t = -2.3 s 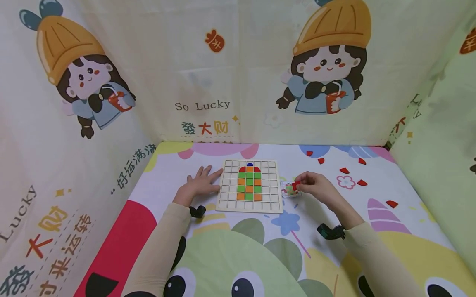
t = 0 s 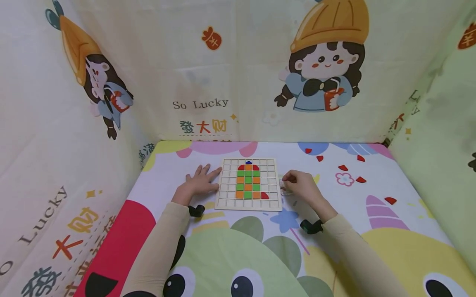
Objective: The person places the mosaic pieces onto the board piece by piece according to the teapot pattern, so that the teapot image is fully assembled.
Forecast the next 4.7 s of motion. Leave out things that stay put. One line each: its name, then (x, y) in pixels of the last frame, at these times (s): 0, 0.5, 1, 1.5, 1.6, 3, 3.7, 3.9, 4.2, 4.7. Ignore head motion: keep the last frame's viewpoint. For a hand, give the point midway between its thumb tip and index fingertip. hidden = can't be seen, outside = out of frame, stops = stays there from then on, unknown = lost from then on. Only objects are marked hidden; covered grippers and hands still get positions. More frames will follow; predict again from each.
right hand: (283, 183) (265, 197) (260, 197) (262, 198) (262, 198) (264, 195) (268, 196) (278, 192) (296, 190) (287, 194)

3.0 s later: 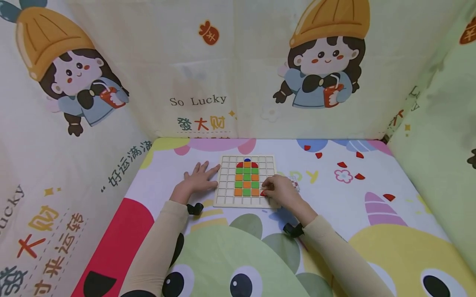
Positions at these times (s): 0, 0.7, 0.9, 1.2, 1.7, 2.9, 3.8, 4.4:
right hand: (262, 193) (267, 193) (277, 190) (295, 188) (286, 191) (264, 192) (280, 182) (349, 188)

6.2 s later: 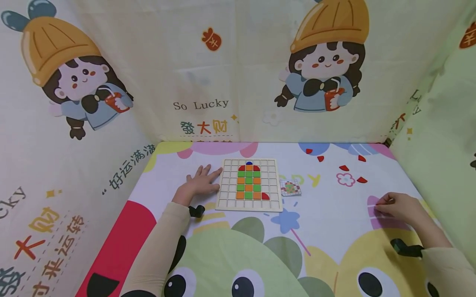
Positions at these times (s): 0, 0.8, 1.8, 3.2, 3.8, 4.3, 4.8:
red quarter-circle mosaic piece: hidden (338, 195) (308, 191) (274, 189) stops

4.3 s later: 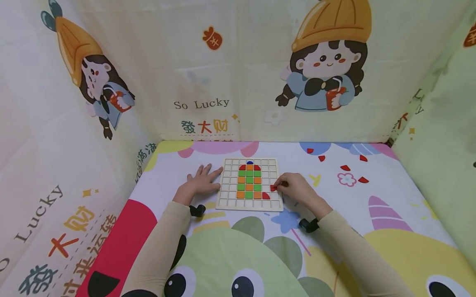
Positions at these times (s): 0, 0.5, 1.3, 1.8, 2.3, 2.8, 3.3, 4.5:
red quarter-circle mosaic piece: (363, 180) (363, 180) (363, 180) (360, 178) (356, 169) (351, 173) hidden (301, 173)
right hand: (277, 188) (309, 184) (371, 187) (367, 184) (357, 177) (350, 179) unknown

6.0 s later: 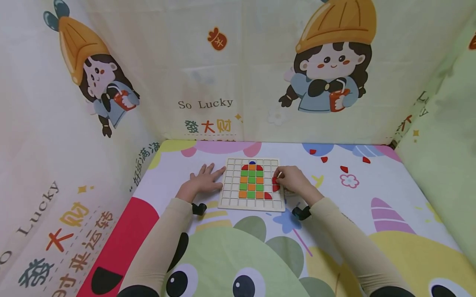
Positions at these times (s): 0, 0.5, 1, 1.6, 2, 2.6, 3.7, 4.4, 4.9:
red quarter-circle mosaic piece: (344, 169) (344, 169) (344, 169) (341, 170) (339, 171) (341, 172) (327, 177) (307, 175) (303, 170)
right hand: (276, 181) (277, 181) (306, 172) (338, 171) (339, 172) (341, 175) (327, 175) (309, 173) (302, 169)

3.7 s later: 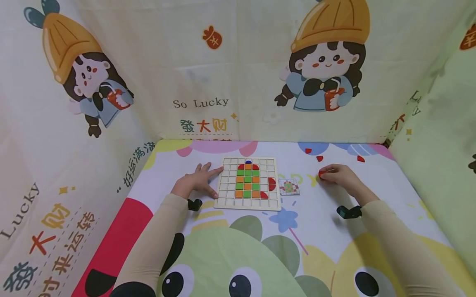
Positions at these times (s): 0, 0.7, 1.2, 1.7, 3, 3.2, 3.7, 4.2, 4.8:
red quarter-circle mosaic piece: (322, 176) (303, 174) (298, 169) (282, 170) (264, 173) stops
right hand: (322, 174) (305, 172) (298, 168) (285, 169) (264, 172) (263, 173) (267, 184) (265, 199) (261, 197)

